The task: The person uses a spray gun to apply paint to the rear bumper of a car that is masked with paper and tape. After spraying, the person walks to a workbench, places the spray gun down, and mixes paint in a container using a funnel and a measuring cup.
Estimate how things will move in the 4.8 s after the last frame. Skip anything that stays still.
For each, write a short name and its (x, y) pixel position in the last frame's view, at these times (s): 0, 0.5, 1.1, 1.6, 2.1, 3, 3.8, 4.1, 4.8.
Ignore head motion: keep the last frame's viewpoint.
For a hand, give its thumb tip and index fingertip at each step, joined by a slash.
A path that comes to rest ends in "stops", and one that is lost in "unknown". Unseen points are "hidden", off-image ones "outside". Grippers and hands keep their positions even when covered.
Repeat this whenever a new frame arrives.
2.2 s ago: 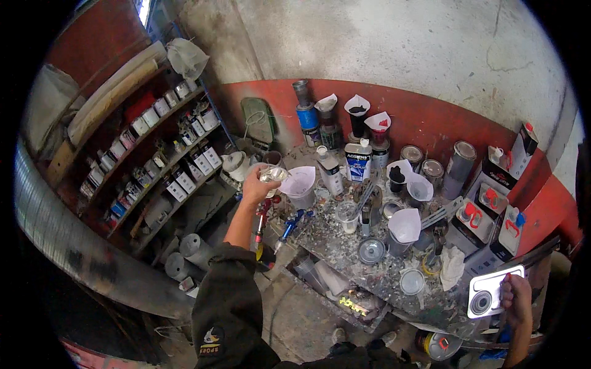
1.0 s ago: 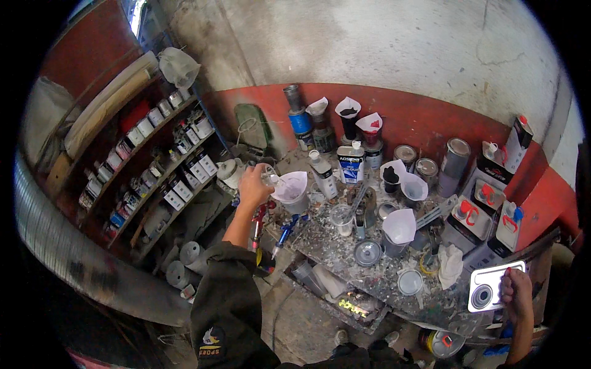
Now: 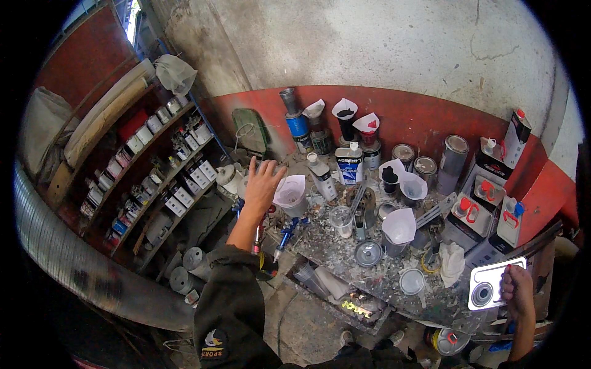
clear plastic measuring cup: (269, 171) (262, 177) (304, 228) (401, 308) (401, 310) (379, 317) (375, 318) stops
large black and white metal can with red handle: (495, 284) (496, 284) (490, 285) (473, 288) (446, 294) (427, 306) stops
left hand: (271, 180)/(284, 168) (269, 184)/(253, 167) (311, 238)/(301, 218) (398, 323)/(398, 293) (399, 323)/(399, 295) (379, 329)/(375, 306) stops
right hand: (512, 267)/(510, 274) (513, 264)/(511, 274) (508, 268)/(506, 276) (489, 271)/(487, 277) (450, 282)/(448, 285) (399, 301)/(401, 302) (393, 304)/(396, 304) stops

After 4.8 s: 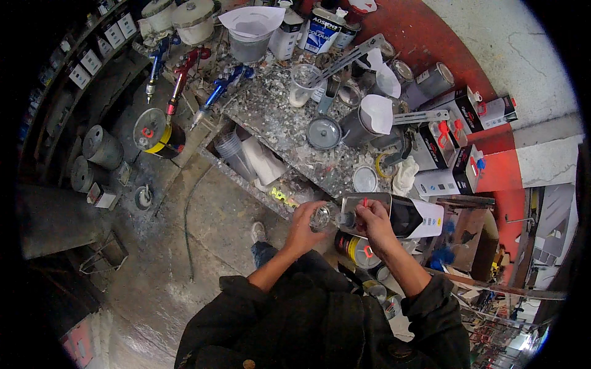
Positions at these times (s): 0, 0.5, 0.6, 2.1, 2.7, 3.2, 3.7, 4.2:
clear plastic measuring cup: (322, 217) (323, 217) (324, 217) (350, 224) (326, 222) (326, 223) (361, 224) (290, 89)
large black and white metal can with red handle: (395, 215) (395, 215) (396, 215) (414, 218) (402, 217) (401, 218) (420, 218) (445, 218)
left hand: (325, 232)/(322, 204) (326, 231)/(322, 204) (327, 231)/(323, 204) (348, 239)/(352, 207) (328, 237)/(327, 207) (326, 238)/(326, 209) (357, 242)/(362, 207) (300, 116)/(286, 68)
right hand: (357, 206)/(358, 206) (357, 206)/(359, 205) (357, 206)/(358, 206) (414, 206)/(411, 209) (369, 208)/(368, 208) (371, 209)/(370, 208) (436, 208)/(431, 210) (468, 211)/(460, 212)

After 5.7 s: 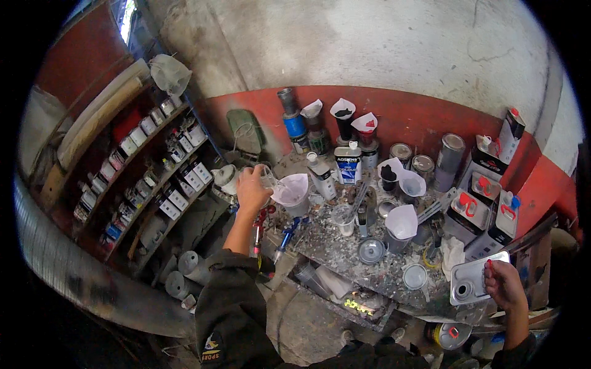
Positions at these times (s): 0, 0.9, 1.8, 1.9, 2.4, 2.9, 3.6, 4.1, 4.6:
clear plastic measuring cup: (264, 177) (284, 168) (283, 208) (293, 213) (291, 249) (264, 288) (267, 319) (353, 297) (427, 287)
large black and white metal can with red handle: (477, 280) (489, 275) (523, 270) (528, 268) (543, 236) (536, 201) (519, 176) stops
left hand: (269, 192)/(262, 168) (285, 180)/(296, 169) (288, 204)/(277, 190) (296, 217)/(283, 201) (292, 251)/(279, 234) (252, 291)/(255, 274) (262, 337)/(262, 315) (365, 301)/(341, 283) (437, 299)/(418, 273)
right hand: (495, 262)/(491, 268) (505, 259)/(503, 267) (545, 252)/(539, 258) (549, 248)/(545, 255) (549, 220)/(549, 228) (534, 187)/(539, 186) (517, 157)/(520, 156) (513, 202)/(513, 195) (512, 206)/(511, 198)

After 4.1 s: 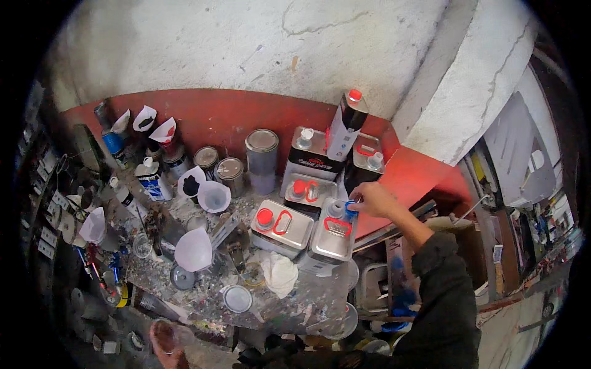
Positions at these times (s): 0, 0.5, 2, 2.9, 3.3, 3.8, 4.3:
clear plastic measuring cup: (165, 337) (228, 327) (229, 331) (224, 338) (224, 338) (224, 339) (214, 356)
small blue cap: (352, 208) (350, 208) (380, 155) (382, 156) (379, 155) stops
left hand: (173, 342)/(153, 321) (241, 341)/(217, 310) (242, 344)/(217, 318) (238, 350)/(213, 323) (237, 352)/(212, 324) (237, 352)/(212, 325) (228, 365)/(201, 340)
right hand: (350, 207)/(353, 197) (351, 211)/(350, 200) (387, 154)/(382, 147) (380, 150)/(386, 149) (385, 154)/(380, 148) (374, 140)/(380, 131) (352, 104)/(371, 105)

